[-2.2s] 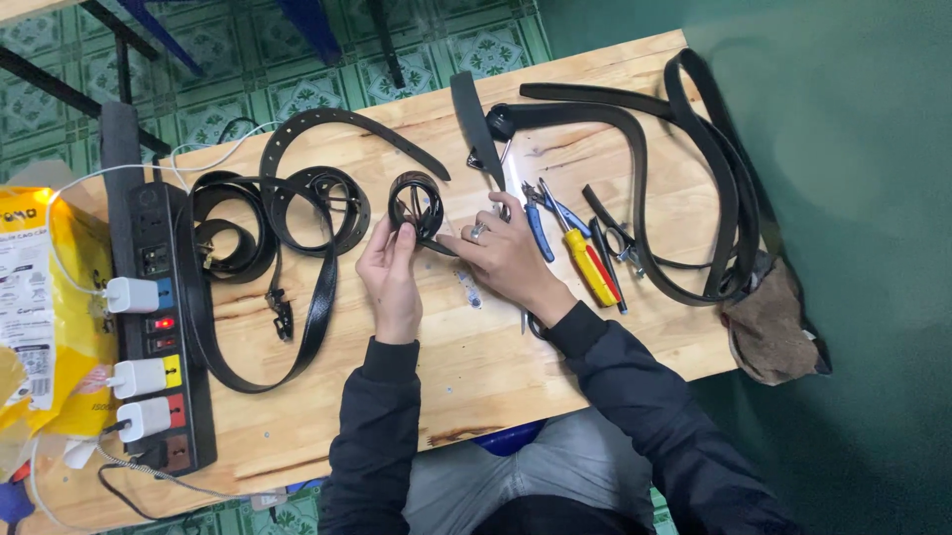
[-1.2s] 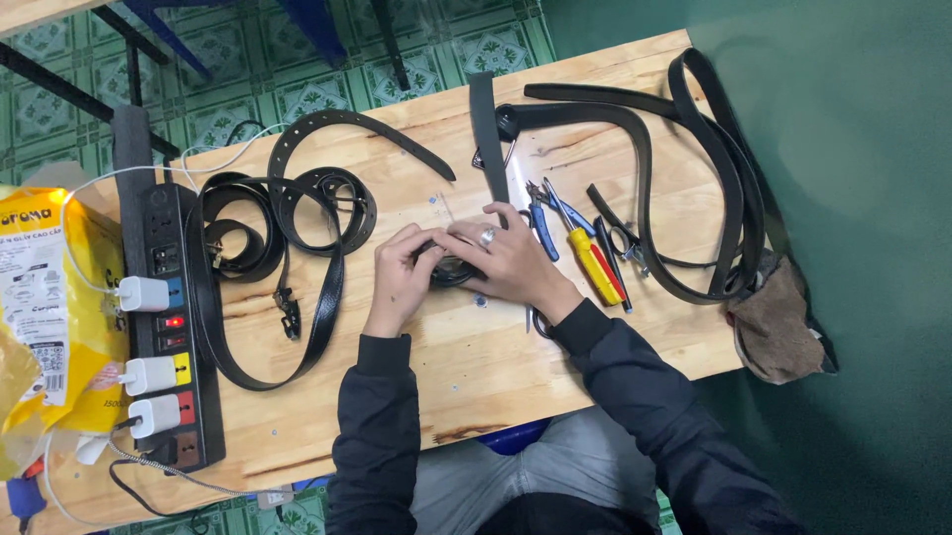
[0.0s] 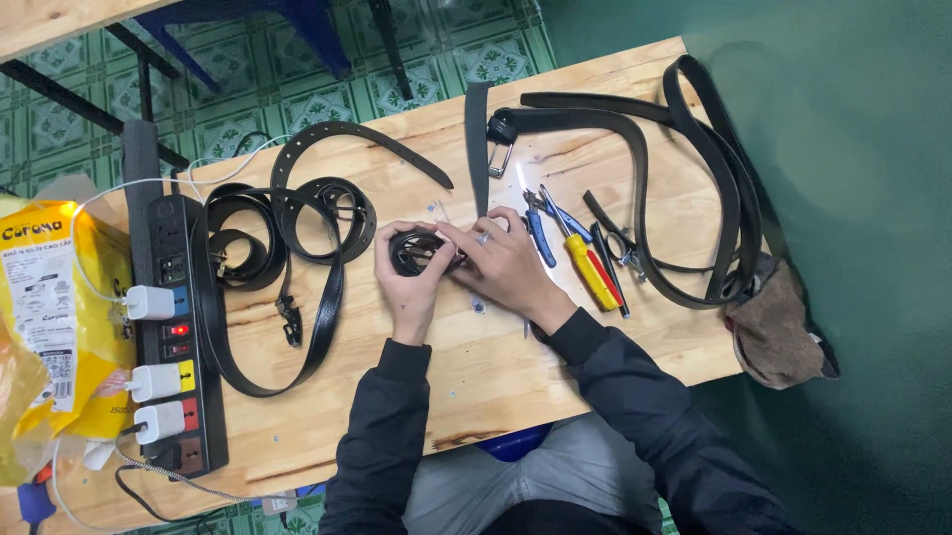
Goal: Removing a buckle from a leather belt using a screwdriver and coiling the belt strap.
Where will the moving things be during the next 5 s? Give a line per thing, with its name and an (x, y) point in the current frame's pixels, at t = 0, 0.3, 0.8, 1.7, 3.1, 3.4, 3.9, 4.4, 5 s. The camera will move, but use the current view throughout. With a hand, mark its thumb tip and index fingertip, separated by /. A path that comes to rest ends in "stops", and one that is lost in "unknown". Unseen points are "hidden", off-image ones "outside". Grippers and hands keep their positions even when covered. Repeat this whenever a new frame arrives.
black leather belt with buckle: (419, 251) (414, 253) (428, 257) (432, 260) (422, 268) (423, 266) (432, 258) (441, 259) (443, 263)
left hand: (452, 244)/(411, 229) (444, 242)/(408, 229) (459, 261)/(433, 234) (469, 274)/(434, 235) (450, 300)/(439, 239) (443, 295)/(416, 242) (450, 290)/(433, 236) (442, 288)/(434, 241) (428, 287)/(433, 241)
right hand: (447, 262)/(439, 223) (462, 261)/(457, 233) (455, 244)/(466, 249) (461, 239)/(466, 248) (452, 275)/(468, 196) (451, 278)/(468, 223) (458, 263)/(466, 229) (462, 247)/(467, 213) (468, 251)/(463, 201)

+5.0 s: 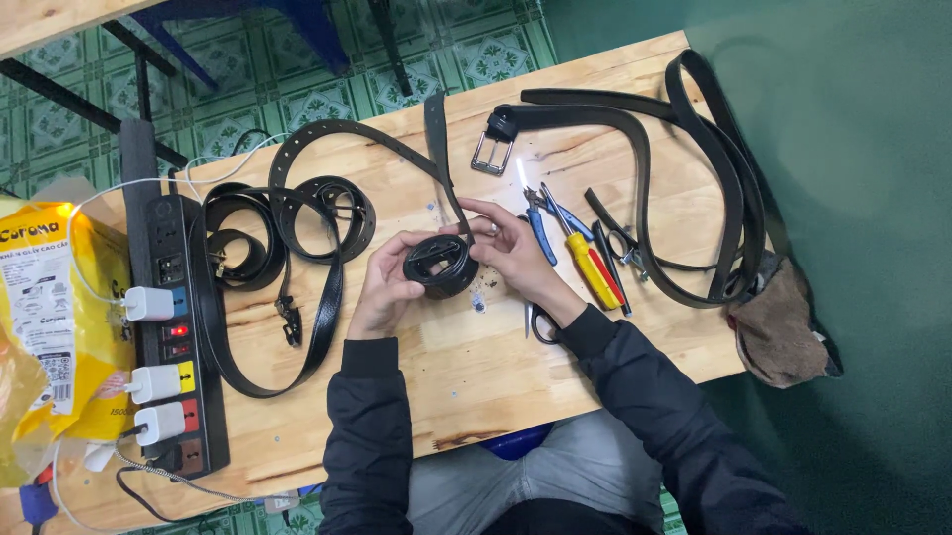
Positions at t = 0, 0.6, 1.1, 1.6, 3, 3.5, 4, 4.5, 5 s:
black leather belt with buckle: (440, 262) (456, 234) (451, 226) (438, 232) (447, 251) (450, 254) (455, 263) (459, 252) (458, 253)
left hand: (425, 286)/(430, 240) (429, 248)/(432, 219) (430, 241)/(430, 206) (443, 247)/(414, 201) (449, 265)/(440, 214) (463, 267)/(445, 231) (471, 285)/(449, 244) (486, 279)/(443, 229) (468, 291)/(432, 230)
right hand: (465, 250)/(461, 199) (471, 239)/(486, 183) (455, 250)/(479, 184) (448, 260)/(463, 202) (433, 295)/(446, 200) (443, 295)/(442, 206) (443, 303)/(438, 220) (445, 267)/(457, 214) (450, 283)/(447, 207)

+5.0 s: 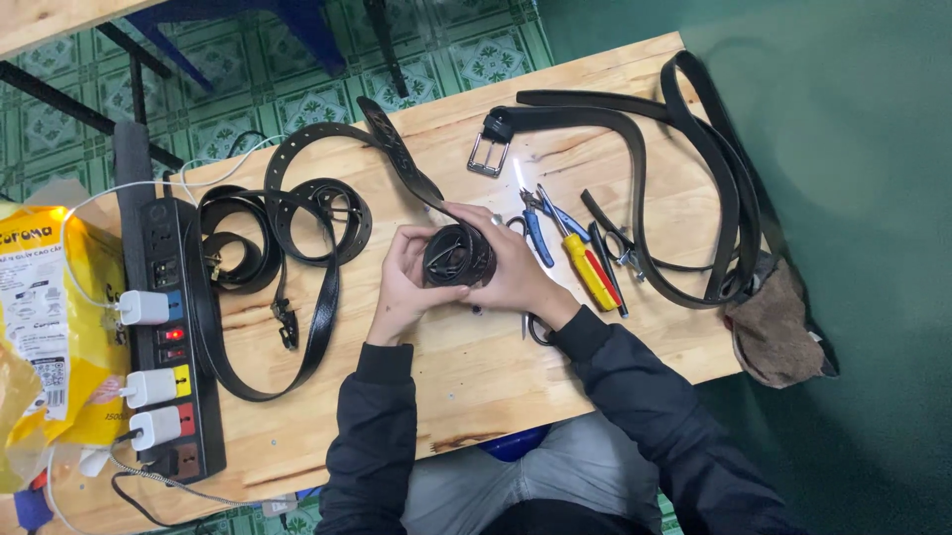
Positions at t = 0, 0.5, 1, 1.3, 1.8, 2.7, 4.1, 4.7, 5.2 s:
black leather belt with buckle: (457, 256) (451, 250) (462, 255) (460, 248) (456, 248) (462, 249) (455, 274) (467, 237) (462, 255)
left hand: (467, 294)/(431, 233) (474, 272)/(437, 226) (479, 296)/(443, 225) (470, 272)/(435, 221) (476, 264)/(444, 239) (484, 278)/(446, 230) (453, 291)/(443, 246) (470, 256)/(445, 225) (460, 276)/(443, 230)
right hand: (449, 286)/(446, 210) (456, 263)/(440, 220) (458, 292)/(441, 213) (447, 275)/(445, 217) (447, 269)/(445, 213) (452, 268)/(448, 210) (437, 314)/(433, 231) (450, 258)/(465, 200) (443, 291)/(445, 211)

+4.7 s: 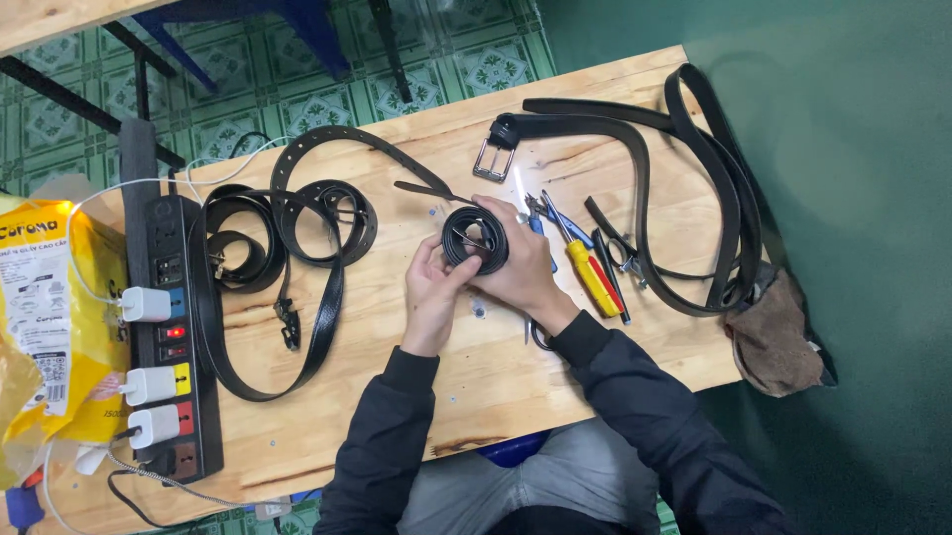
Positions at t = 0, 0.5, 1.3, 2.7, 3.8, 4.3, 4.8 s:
black leather belt with buckle: (474, 241) (469, 258) (483, 233) (476, 248) (474, 239) (474, 249) (460, 254)
left hand: (477, 260)/(451, 229) (466, 280)/(449, 234) (475, 259)/(454, 217) (452, 268)/(445, 220) (470, 261)/(447, 217) (462, 267)/(451, 225) (469, 262)/(448, 220)
right hand: (457, 261)/(475, 204) (451, 294)/(455, 214) (462, 260)/(490, 189) (455, 292)/(484, 188) (458, 269)/(474, 196) (455, 281)/(470, 206) (454, 275)/(454, 217)

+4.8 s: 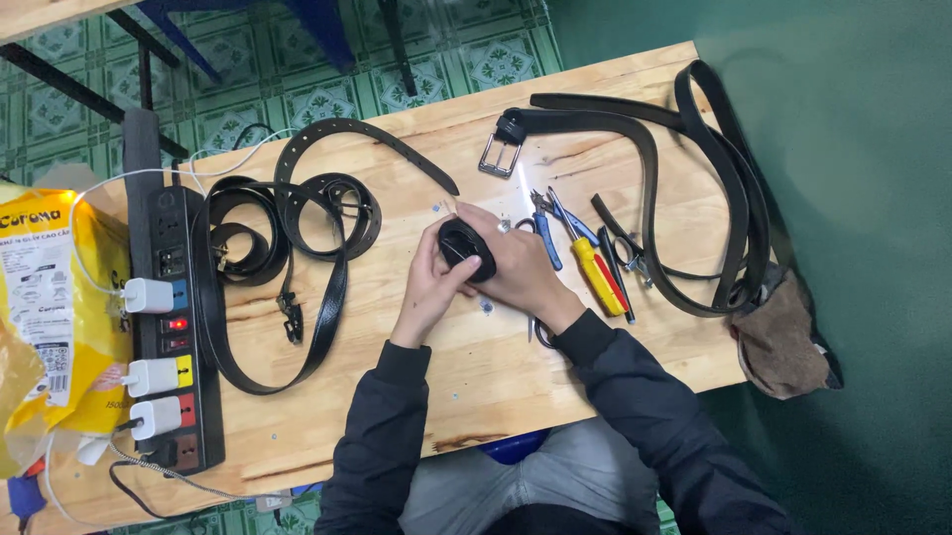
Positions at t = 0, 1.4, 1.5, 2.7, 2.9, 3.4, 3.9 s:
black leather belt with buckle: (466, 250) (439, 245) (438, 246) (463, 254) (463, 254) (462, 251) (460, 246)
left hand: (475, 258)/(453, 216) (436, 246)/(414, 207) (433, 246)/(412, 209) (442, 249)/(435, 212) (445, 248)/(438, 213) (457, 249)/(438, 215) (463, 250)/(427, 211)
right hand: (459, 271)/(460, 213) (457, 270)/(448, 231) (454, 270)/(445, 231) (451, 273)/(456, 232) (445, 273)/(460, 240) (447, 268)/(458, 234) (451, 268)/(459, 226)

